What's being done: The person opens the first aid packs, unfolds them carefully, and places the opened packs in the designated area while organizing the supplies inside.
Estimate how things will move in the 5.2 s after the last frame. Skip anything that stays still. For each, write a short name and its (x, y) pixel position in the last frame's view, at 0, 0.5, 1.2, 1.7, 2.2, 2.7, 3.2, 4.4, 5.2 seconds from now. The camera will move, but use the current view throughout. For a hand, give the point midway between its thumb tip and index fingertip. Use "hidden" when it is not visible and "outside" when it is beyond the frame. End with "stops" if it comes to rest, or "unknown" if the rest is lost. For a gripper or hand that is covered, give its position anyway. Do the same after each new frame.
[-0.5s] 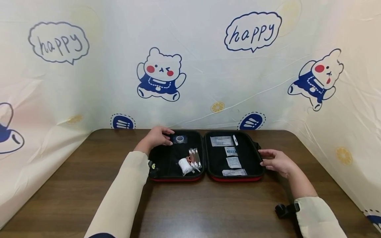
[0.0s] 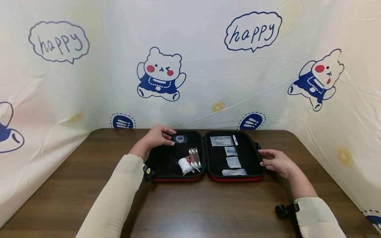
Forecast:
white gauze bandage roll: (185, 165) (185, 165) (185, 165) (184, 166) (180, 165) (176, 160) (170, 150) (161, 141) (165, 143)
left hand: (169, 138) (173, 145) (179, 161) (179, 166) (173, 163) (169, 159) (161, 149) (152, 138) (156, 139)

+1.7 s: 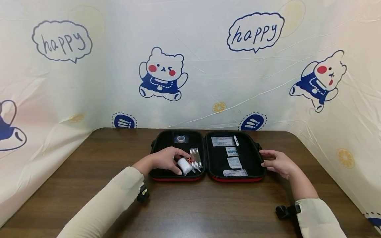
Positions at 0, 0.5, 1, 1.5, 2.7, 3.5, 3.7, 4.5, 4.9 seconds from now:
white gauze bandage roll: (185, 166) (181, 165) (178, 159) (171, 149) (163, 141) (166, 143) (168, 144) (169, 148) (170, 148)
left hand: (181, 166) (174, 163) (170, 159) (162, 149) (153, 137) (157, 139) (158, 140) (160, 146) (161, 146)

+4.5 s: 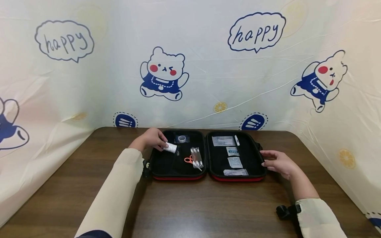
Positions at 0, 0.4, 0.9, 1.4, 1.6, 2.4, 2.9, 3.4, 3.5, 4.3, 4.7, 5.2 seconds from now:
white gauze bandage roll: (170, 147) (171, 148) (173, 148) (180, 149) (182, 148) stops
left hand: (161, 145) (162, 146) (165, 147) (168, 147) (169, 147) (169, 148) (165, 145) (164, 143) (165, 142) (179, 141) (187, 144) (191, 144)

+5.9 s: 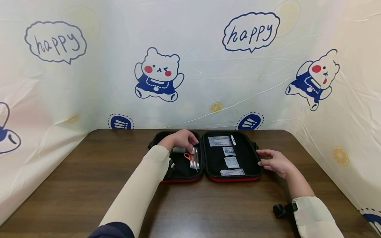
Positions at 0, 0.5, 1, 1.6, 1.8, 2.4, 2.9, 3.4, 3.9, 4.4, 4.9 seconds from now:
clear pack of cotton swabs: (194, 158) (192, 160) (191, 165) (187, 162) (184, 159) (179, 154) (174, 151) (167, 151) (160, 151) (155, 152) (155, 157)
left hand: (190, 149) (187, 150) (181, 153) (175, 152) (172, 149) (164, 146) (159, 144) (150, 144) (144, 146) (138, 147) (139, 152)

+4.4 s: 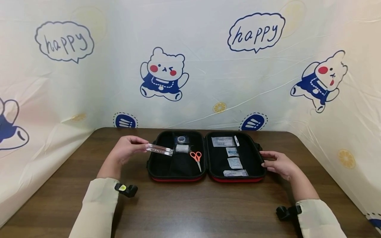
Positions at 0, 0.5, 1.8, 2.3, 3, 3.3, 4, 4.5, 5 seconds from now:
clear pack of cotton swabs: (160, 150) (159, 155) (172, 158) (177, 159) (183, 159) stops
left hand: (143, 145) (143, 150) (156, 155) (161, 156) (166, 159) (166, 160) (167, 153) (176, 150) (183, 149)

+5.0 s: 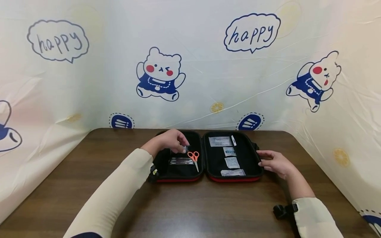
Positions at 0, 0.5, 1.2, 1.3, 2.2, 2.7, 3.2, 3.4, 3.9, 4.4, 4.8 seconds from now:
small orange-handled scissors: (195, 159) (195, 159) (195, 159) (195, 158) (192, 157) (187, 155) (182, 155) (179, 153) (173, 153) (164, 155) (153, 157)
left hand: (180, 149) (187, 149) (189, 154) (189, 154) (185, 150) (181, 149) (174, 148) (170, 148) (162, 148) (153, 149) (142, 152)

